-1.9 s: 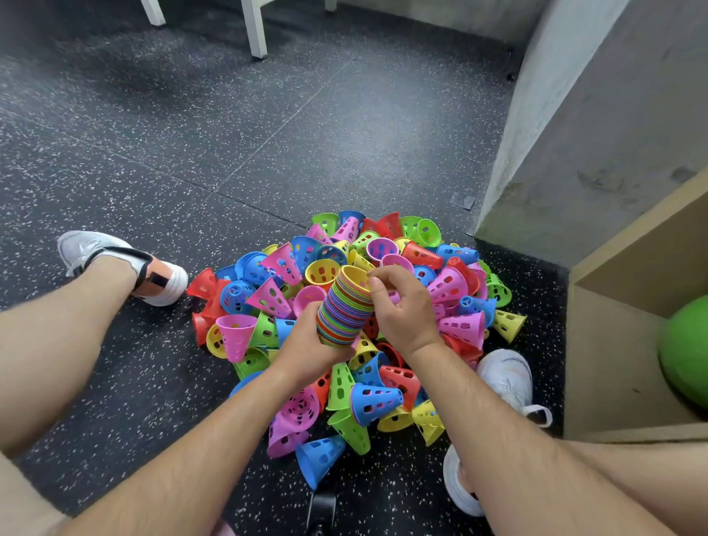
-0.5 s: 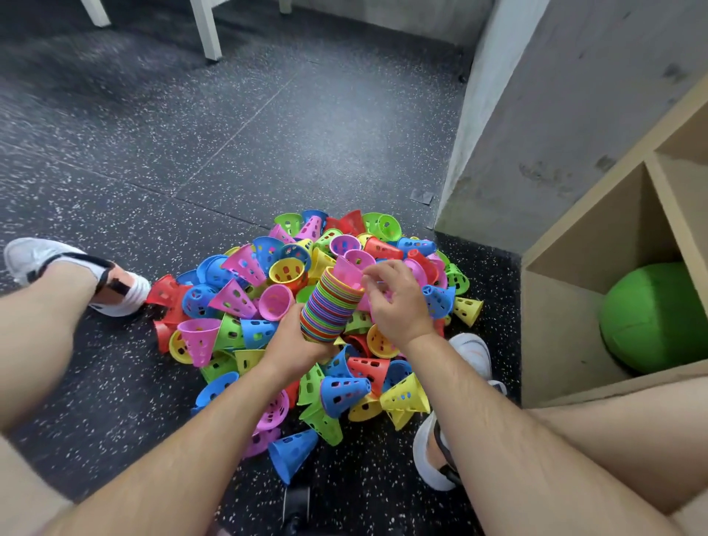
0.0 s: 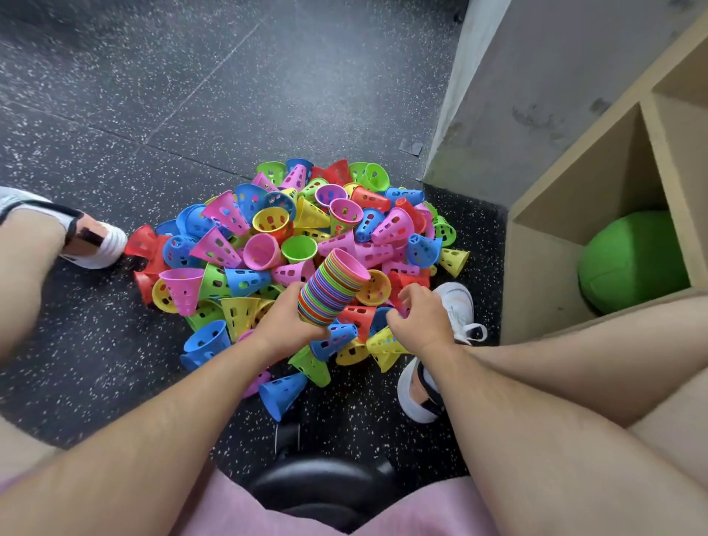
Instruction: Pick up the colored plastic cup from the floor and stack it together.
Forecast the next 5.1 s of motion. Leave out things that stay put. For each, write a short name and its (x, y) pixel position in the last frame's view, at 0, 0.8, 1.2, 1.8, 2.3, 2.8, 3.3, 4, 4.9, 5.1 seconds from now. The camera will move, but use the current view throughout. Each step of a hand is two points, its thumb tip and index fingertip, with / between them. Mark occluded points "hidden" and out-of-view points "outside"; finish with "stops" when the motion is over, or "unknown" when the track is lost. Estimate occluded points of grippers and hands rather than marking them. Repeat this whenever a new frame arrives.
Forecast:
tall stack of multicolored cups: (331, 288) (322, 290) (310, 278) (333, 280) (317, 273) (292, 253) (304, 255) (299, 258) (292, 251) (293, 247)
yellow perforated cup: (386, 341) (372, 230) (326, 253) (353, 255) (336, 245) (301, 222) hidden hidden hidden hidden
yellow perforated cup: (374, 287) (374, 287) (371, 288) (368, 290) (368, 245) (353, 184) (316, 228) (311, 230) (302, 222) hidden
pink perforated cup: (374, 254) (374, 254) (374, 254) (374, 254) (374, 254) (374, 254) (361, 247) (344, 237) (343, 175) (306, 211)
left hand: (326, 335)/(318, 301) (320, 337)/(308, 297) (311, 325)/(299, 288) (327, 327)/(318, 290) (316, 320)/(311, 285) (304, 302)/(287, 274) (308, 303)/(291, 265) (304, 301)/(291, 272) (299, 300)/(285, 285) (303, 297)/(288, 280)
right hand: (391, 312)/(397, 304) (388, 225)/(384, 235) (345, 237)/(336, 244) (384, 279)/(378, 276) (369, 237)/(378, 242) (335, 186)/(362, 170) (331, 207)/(326, 223) (354, 236)/(353, 240) (367, 180)/(362, 179) (321, 205)/(322, 216)

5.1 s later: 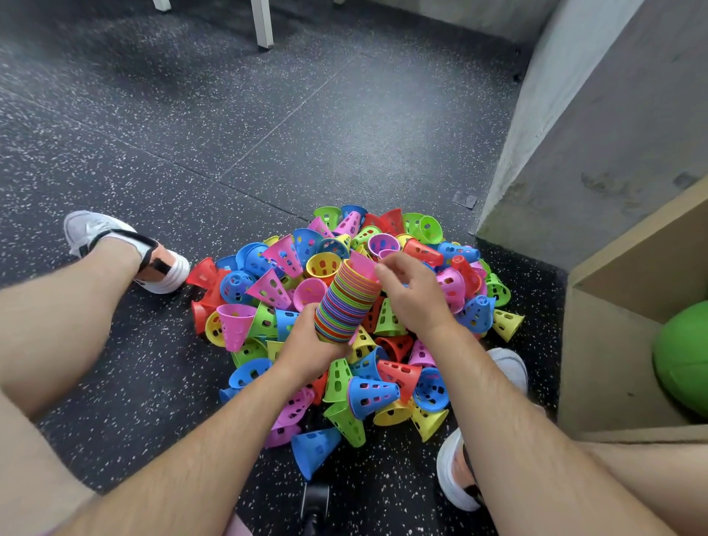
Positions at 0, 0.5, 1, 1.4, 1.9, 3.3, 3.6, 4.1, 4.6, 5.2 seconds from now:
tall stack of multicolored cups: (346, 302) (353, 299) (347, 306) (344, 307) (352, 308) (348, 305) (324, 300) (249, 289) (242, 286) (235, 289)
green cup with pink lining: (395, 266) (393, 263) (397, 263) (374, 255) (364, 276) hidden hidden hidden hidden hidden
pink perforated cup: (451, 287) (451, 287) (451, 287) (451, 287) (451, 287) (392, 258) (339, 268) (256, 252) (247, 248) hidden
pink perforated cup: (283, 255) (283, 255) (283, 255) (283, 255) (283, 255) (283, 255) (283, 255) (283, 255) (286, 255) (243, 217)
left hand: (349, 352)/(336, 333) (351, 349)/(342, 326) (346, 359)/(333, 326) (346, 362)/(330, 333) (361, 355)/(342, 322) (353, 355)/(336, 329) (325, 355)/(312, 341) (267, 343)/(238, 311) (256, 338)/(231, 309) (249, 344)/(224, 313)
right hand: (379, 264)/(379, 274) (397, 279)/(399, 262) (409, 267)/(406, 263) (390, 256)/(386, 254) (379, 275)/(373, 273) (413, 251)/(412, 256) (348, 265)/(351, 274) (302, 254)/(286, 228) (298, 244)/(296, 246) (259, 205)/(262, 207)

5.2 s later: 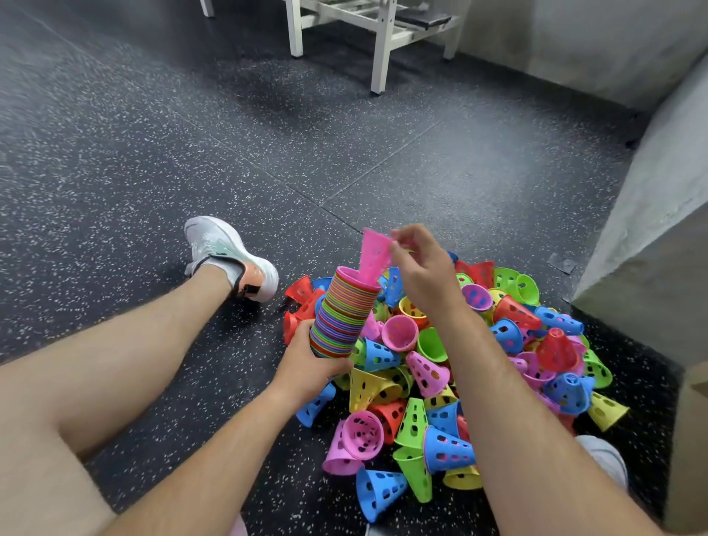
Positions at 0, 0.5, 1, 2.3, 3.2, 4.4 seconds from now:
tall stack of multicolored cups: (344, 314) (326, 305) (329, 312) (302, 335) (316, 337) (313, 339)
pink perforated cup: (375, 254) (336, 272) (338, 278) hidden hidden hidden
pink perforated cup: (371, 327) (371, 327) (375, 301) (317, 304) (332, 307) hidden
pink perforated cup: hidden hidden hidden (332, 347) (382, 281) (329, 309)
left hand: (348, 370)/(330, 334) (334, 360)/(314, 329) (340, 364)/(319, 334) (308, 390)/(286, 356) (315, 396)/(297, 363) (310, 395)/(294, 361)
right hand: (391, 245)/(393, 248) (374, 284)/(363, 274) (385, 295)/(387, 298) (345, 351)/(338, 326) (401, 285)/(399, 285) (356, 345)/(356, 335)

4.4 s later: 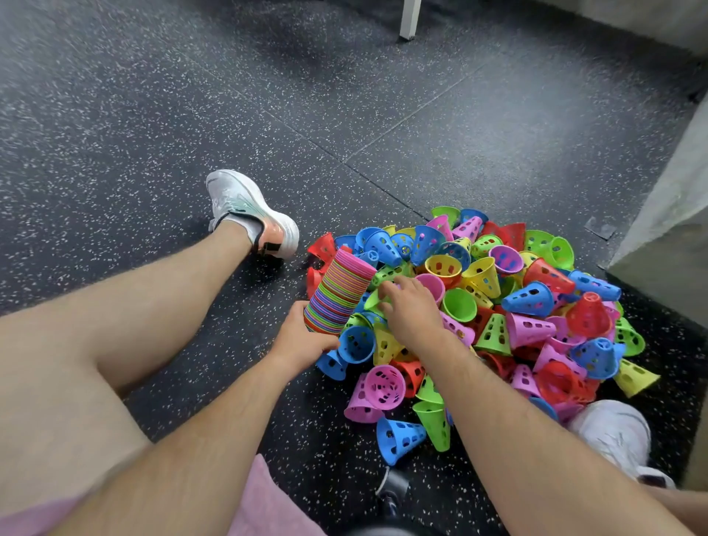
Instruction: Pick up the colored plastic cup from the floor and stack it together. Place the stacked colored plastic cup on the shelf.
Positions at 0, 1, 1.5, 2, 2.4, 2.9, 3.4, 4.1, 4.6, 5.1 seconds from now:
tall stack of multicolored cups: (338, 293) (362, 293) (348, 295) (355, 293) (367, 291) (422, 280) outside hidden hidden hidden
green perforated cup: (376, 301) (384, 262) (371, 264) (377, 262) (390, 260) hidden hidden hidden hidden hidden
blue perforated cup: (405, 315) (405, 315) (395, 315) (414, 277) (420, 242) (452, 239) hidden hidden hidden hidden
left hand: (335, 346)/(319, 314) (353, 346)/(339, 311) (341, 350)/(327, 316) (349, 348)/(333, 311) (356, 346)/(344, 309) (401, 344)/(392, 307) outside/(646, 99) unknown
right hand: (381, 301)/(381, 291) (401, 265)/(391, 266) (409, 323)/(389, 300) (423, 284)/(425, 287) (436, 251)/(439, 253) (458, 280)/(453, 228) outside unknown

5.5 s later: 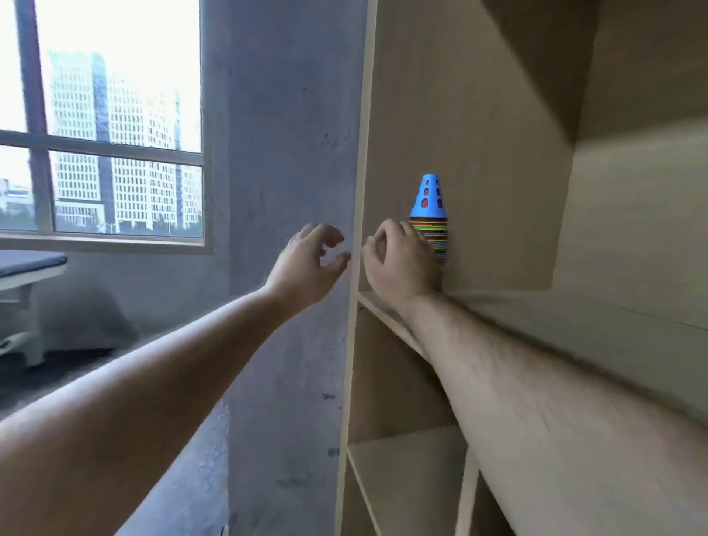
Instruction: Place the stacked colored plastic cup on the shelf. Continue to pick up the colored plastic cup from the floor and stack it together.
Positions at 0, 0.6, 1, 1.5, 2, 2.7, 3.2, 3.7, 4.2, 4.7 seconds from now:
left hand: (349, 252)/(341, 239) outside outside outside outside unknown
right hand: (371, 239)/(379, 245) outside outside outside outside unknown

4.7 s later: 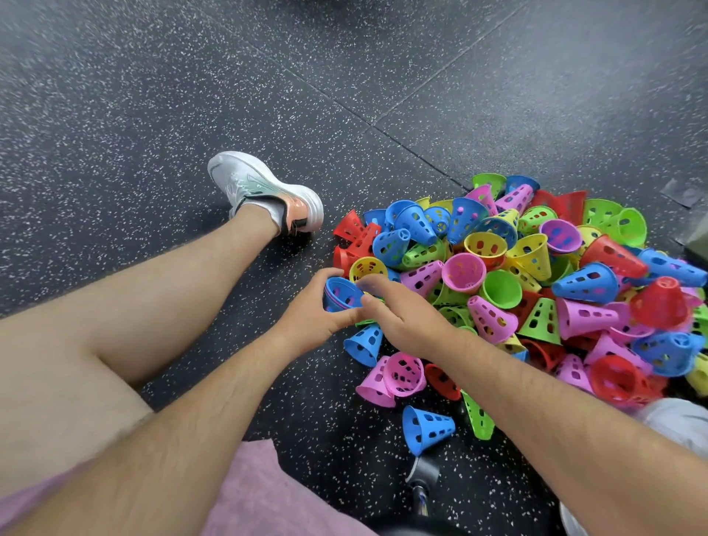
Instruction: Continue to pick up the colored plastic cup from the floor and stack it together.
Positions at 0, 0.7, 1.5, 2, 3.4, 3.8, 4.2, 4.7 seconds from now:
blue cup with pink lining: (337, 300) (326, 321) (337, 305) (335, 298) (341, 310) (348, 326) (347, 373) (336, 355)
blue perforated cup: (343, 293) (330, 317) (339, 299) hidden hidden hidden hidden hidden
blue perforated cup: (364, 345) (362, 339) (371, 273) (338, 293) (344, 307) hidden hidden hidden
green perforated cup: (371, 313) (371, 313) (371, 313) (371, 313) (370, 282) (354, 323) (351, 370) (339, 351)
pink perforated cup: (404, 374) (404, 374) (404, 374) (404, 374) (404, 374) (404, 374) (378, 386) (372, 358)
left hand: (372, 311)/(347, 273) (350, 342)/(328, 300) (367, 326)/(344, 285) (362, 314)/(338, 288) (368, 332)/(343, 301) (371, 355)/(352, 318) (356, 405)/(347, 359) (347, 384)/(335, 339)
right hand: (365, 297)/(358, 283) (366, 350)/(361, 325) (393, 283)/(393, 283) (368, 300)/(358, 291) (393, 279)/(388, 273) (371, 338)/(366, 330) (390, 408)/(384, 403) (382, 384)/(373, 345)

